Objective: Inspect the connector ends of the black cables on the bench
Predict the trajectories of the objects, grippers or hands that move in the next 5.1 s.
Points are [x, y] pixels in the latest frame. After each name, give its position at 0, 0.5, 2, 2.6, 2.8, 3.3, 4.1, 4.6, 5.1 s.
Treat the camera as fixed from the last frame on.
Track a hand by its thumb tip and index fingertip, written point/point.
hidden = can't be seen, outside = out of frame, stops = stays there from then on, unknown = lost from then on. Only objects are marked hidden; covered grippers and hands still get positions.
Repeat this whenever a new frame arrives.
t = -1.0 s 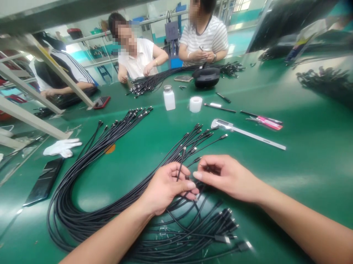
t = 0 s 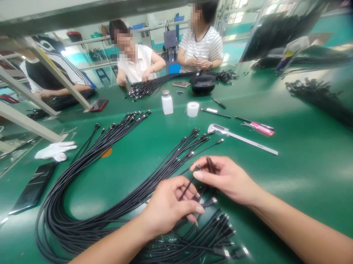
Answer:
bunch of black cables: [172, 161] [172, 161] [169, 156] [182, 163] [179, 170] [172, 166] [173, 169] [178, 172] [172, 172]
small bunch of black cables: [190, 195] [203, 197] [213, 226] stops
slim black hand tool: [211, 166] [214, 157] [211, 155] [215, 157] [210, 162] [213, 154] [193, 159] [210, 158] [199, 160]
left hand: [212, 212]/[196, 197] [213, 227]/[207, 187] [177, 178]/[171, 162] [182, 182]/[172, 184] [178, 204]/[163, 198] [150, 147]/[154, 150] [181, 165]/[185, 170] [188, 172]/[195, 170] [183, 169]/[186, 173]
right hand: [193, 174]/[192, 172] [196, 162]/[201, 165] [192, 134]/[188, 147] [200, 136]/[200, 140] [195, 139]/[197, 145] [198, 137]/[205, 143] [177, 170]/[183, 168] [194, 139]/[193, 135] [179, 162]/[178, 151]

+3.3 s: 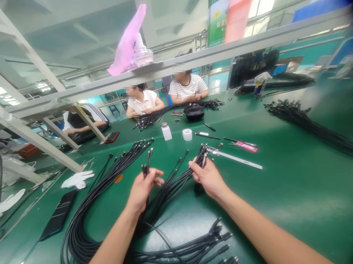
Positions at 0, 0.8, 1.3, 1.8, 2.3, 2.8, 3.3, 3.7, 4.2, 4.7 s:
slim black hand tool: [201, 173] [188, 178] [202, 176] [192, 178] [194, 178] [194, 177] stops
left hand: [155, 170]/[158, 172] [178, 183]/[183, 188] [182, 188]/[190, 187] [179, 186]/[183, 190] [182, 190]/[181, 194] [184, 191]/[180, 192] [182, 189]/[182, 185] [185, 192]/[187, 192] [184, 190]/[185, 189] [185, 190]/[185, 190]
right hand: [187, 160]/[196, 165] [176, 188]/[182, 187] [186, 162]/[188, 158] [176, 181]/[176, 172] [175, 183]/[180, 178] [178, 180]/[177, 177] [181, 173]/[187, 180] [179, 178]/[183, 177] [180, 176]/[186, 178] [179, 178]/[180, 179]

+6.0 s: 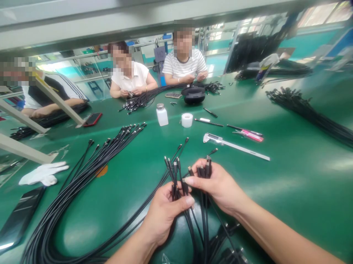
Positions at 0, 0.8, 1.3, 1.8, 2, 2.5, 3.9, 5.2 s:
bunch of black cables: [188, 188] [187, 188] [186, 190] [175, 187] [175, 188] [170, 184] stops
slim black hand tool: [209, 170] hidden hidden [234, 170] [232, 168] hidden hidden hidden
left hand: [195, 198]/[189, 192] [198, 202]/[191, 192] [198, 201]/[193, 194] [189, 190]/[183, 183] [191, 191]/[184, 184] [184, 183]/[178, 179] [185, 187]/[179, 184] [187, 187]/[180, 183]
right hand: [185, 181]/[195, 176] [186, 200]/[188, 180] [187, 200]/[188, 181] [214, 180]/[220, 178] [212, 174]/[212, 174] [225, 254]/[210, 247] [189, 187]/[174, 181] [192, 184]/[177, 181]

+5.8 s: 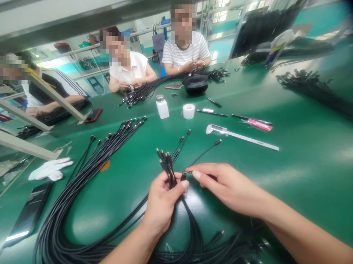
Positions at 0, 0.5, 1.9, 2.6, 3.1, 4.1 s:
slim black hand tool: [212, 177] [206, 174] [210, 169] [210, 179] [210, 179] [211, 177]
right hand: [194, 173]/[182, 175] [190, 176]/[187, 173] [195, 167]/[198, 170] [192, 176]/[191, 194] [193, 177]/[190, 193] [195, 175]/[193, 189]

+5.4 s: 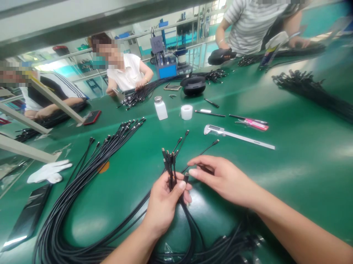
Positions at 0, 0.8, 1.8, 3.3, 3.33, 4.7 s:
bunch of black cables: [173, 180] [185, 186] [189, 185] [196, 185] [196, 185] [193, 181]
slim black hand tool: [206, 169] [213, 166] [213, 169] [216, 172] [216, 172] [213, 175]
left hand: [187, 181]/[183, 179] [201, 194]/[193, 189] [203, 198]/[198, 191] [197, 190]/[191, 187] [196, 189]/[190, 187] [189, 182]/[185, 176]
right hand: [189, 170]/[187, 169] [191, 174]/[189, 168] [189, 171]/[189, 171] [192, 166]/[202, 167] [192, 166]/[200, 166] [189, 176]/[189, 169]

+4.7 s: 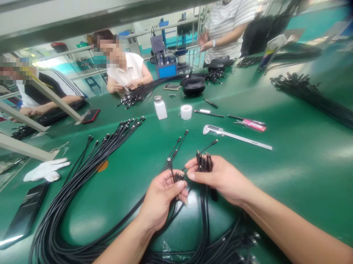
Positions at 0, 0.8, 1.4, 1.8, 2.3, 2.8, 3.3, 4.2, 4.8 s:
bunch of black cables: [192, 180] [190, 181] [175, 181] stops
slim black hand tool: [211, 175] [208, 174] [200, 177] [195, 179] [188, 182] hidden hidden [187, 178] [203, 173]
left hand: [188, 181]/[184, 175] [191, 186]/[181, 179] [184, 176]/[181, 176] [180, 174]/[180, 173] [185, 179]/[179, 174] [185, 180]/[179, 176] [185, 181]/[179, 178] [184, 180]/[178, 176] [180, 173]/[180, 179]
right hand: [188, 175]/[188, 168] [187, 183]/[188, 182] unknown

